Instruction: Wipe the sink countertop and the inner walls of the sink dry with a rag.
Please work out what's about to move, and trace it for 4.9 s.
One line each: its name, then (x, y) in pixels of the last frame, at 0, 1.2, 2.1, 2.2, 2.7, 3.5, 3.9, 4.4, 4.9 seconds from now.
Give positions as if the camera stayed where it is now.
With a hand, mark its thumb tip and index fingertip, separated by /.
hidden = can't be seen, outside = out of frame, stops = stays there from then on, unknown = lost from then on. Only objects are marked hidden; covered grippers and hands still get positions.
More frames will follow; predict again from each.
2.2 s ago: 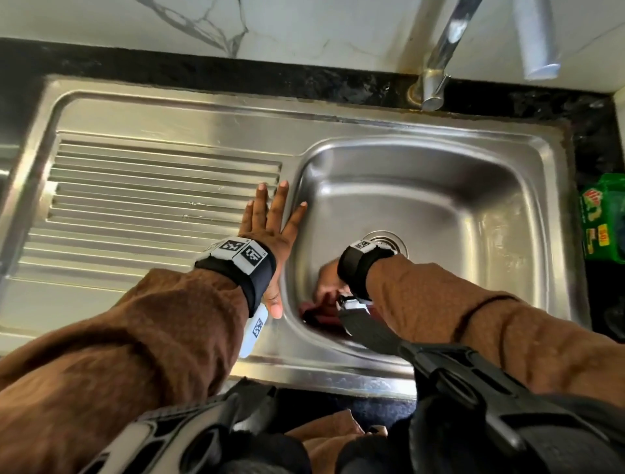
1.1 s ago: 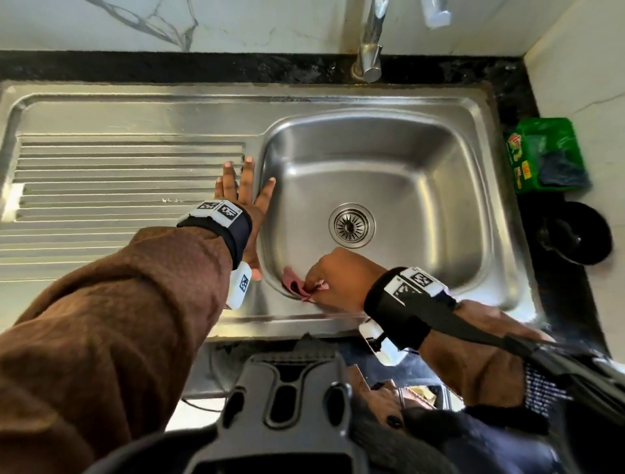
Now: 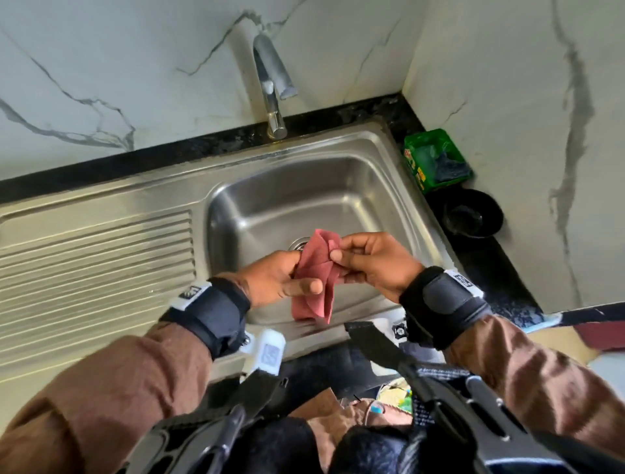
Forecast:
pinkish-red rag: (316, 274) (327, 239) (343, 163) (345, 136) (268, 158) (277, 153) (345, 146) (361, 159) (376, 173)
left hand: (327, 292)/(322, 267) (304, 235)/(303, 236) (212, 263)/(205, 198) (204, 274)/(202, 204) (203, 274)/(199, 207) (205, 270)/(202, 202) (203, 269)/(203, 202) (204, 268)/(204, 205) (197, 264)/(207, 209)
right hand: (333, 258)/(330, 256) (354, 233)/(358, 231) (342, 159)/(338, 163) (349, 132)/(354, 137) (254, 184)/(259, 161) (290, 182)/(265, 158) (338, 171)/(334, 143) (356, 171)/(368, 137) (367, 191)/(372, 173)

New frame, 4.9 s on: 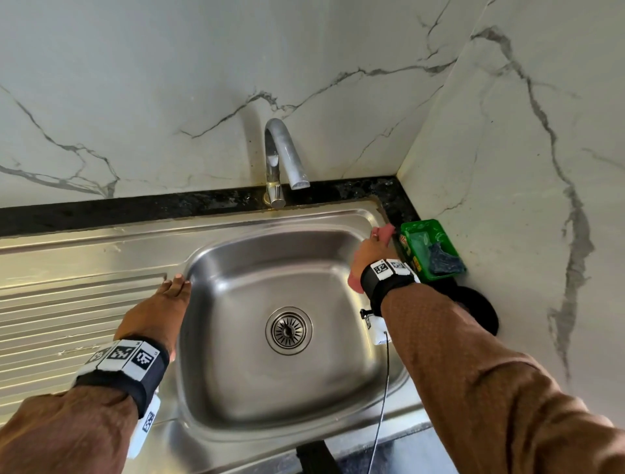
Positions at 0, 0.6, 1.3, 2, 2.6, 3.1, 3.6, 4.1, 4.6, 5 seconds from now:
pinkish-red rag: (371, 254) (300, 273) (330, 274) (336, 257) (365, 379) (293, 422) (319, 373) (340, 328) (355, 360) (417, 392)
left hand: (163, 343)/(187, 276) (176, 307)/(194, 268) (172, 307)/(195, 272) (173, 306)/(190, 276) (164, 325)/(183, 287) (257, 354)/(252, 331) (307, 364)/(305, 362) (344, 342)/(343, 341) (323, 330)/(324, 328) (392, 390)/(381, 385)
right hand: (362, 272)/(367, 252) (306, 276)/(302, 273) (338, 278)/(332, 277) (346, 265)/(350, 261) (370, 383)/(378, 379) (316, 417)/(295, 397) (344, 381)/(333, 366) (360, 358)/(362, 319) (368, 346)/(362, 334) (452, 420)/(427, 403)

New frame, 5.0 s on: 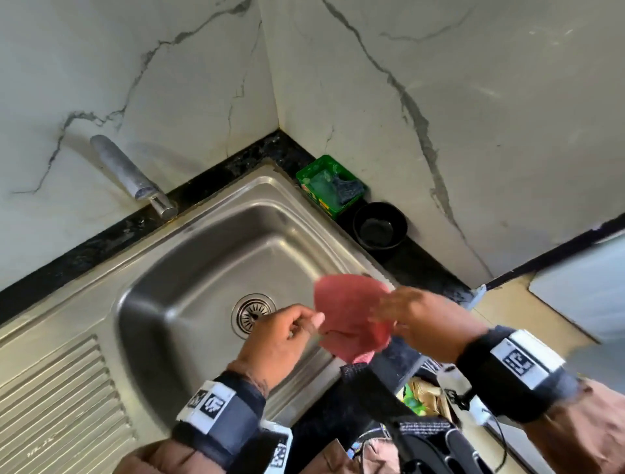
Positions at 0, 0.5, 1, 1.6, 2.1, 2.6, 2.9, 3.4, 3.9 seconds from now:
pinkish-red rag: (352, 315) (369, 316) (315, 242) (261, 257) (334, 305) (309, 341) (289, 297) (372, 326) (316, 379)
left hand: (325, 326)/(321, 326) (360, 283)/(349, 295) (307, 222)/(315, 226) (285, 249)/(280, 243) (335, 297)/(341, 302) (310, 330)/(317, 334) (284, 281)/(292, 277) (365, 320)/(354, 301) (303, 381)/(292, 370)
right hand: (389, 320)/(365, 318) (414, 326)/(410, 329) (416, 322)/(412, 326) (416, 321)/(411, 325) (413, 320)/(408, 325) (414, 318)/(411, 325) stops

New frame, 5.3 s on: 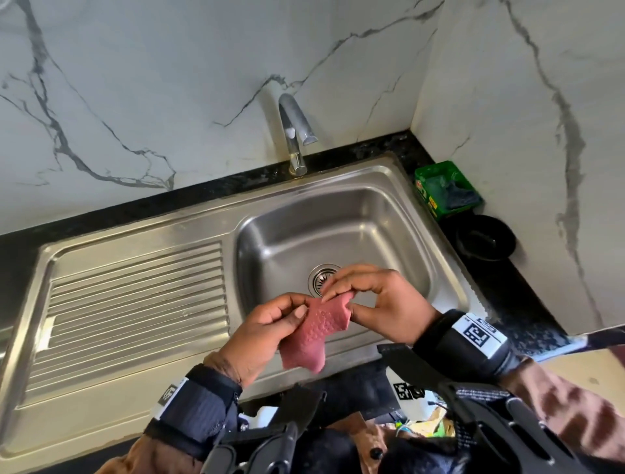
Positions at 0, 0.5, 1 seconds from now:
pinkish-red rag: (316, 330) (356, 282) (398, 334)
left hand: (305, 311)/(318, 307) (358, 310)/(349, 289) (410, 290)/(420, 294)
right hand: (343, 306)/(327, 295) (360, 284)/(354, 281) (429, 285)/(424, 288)

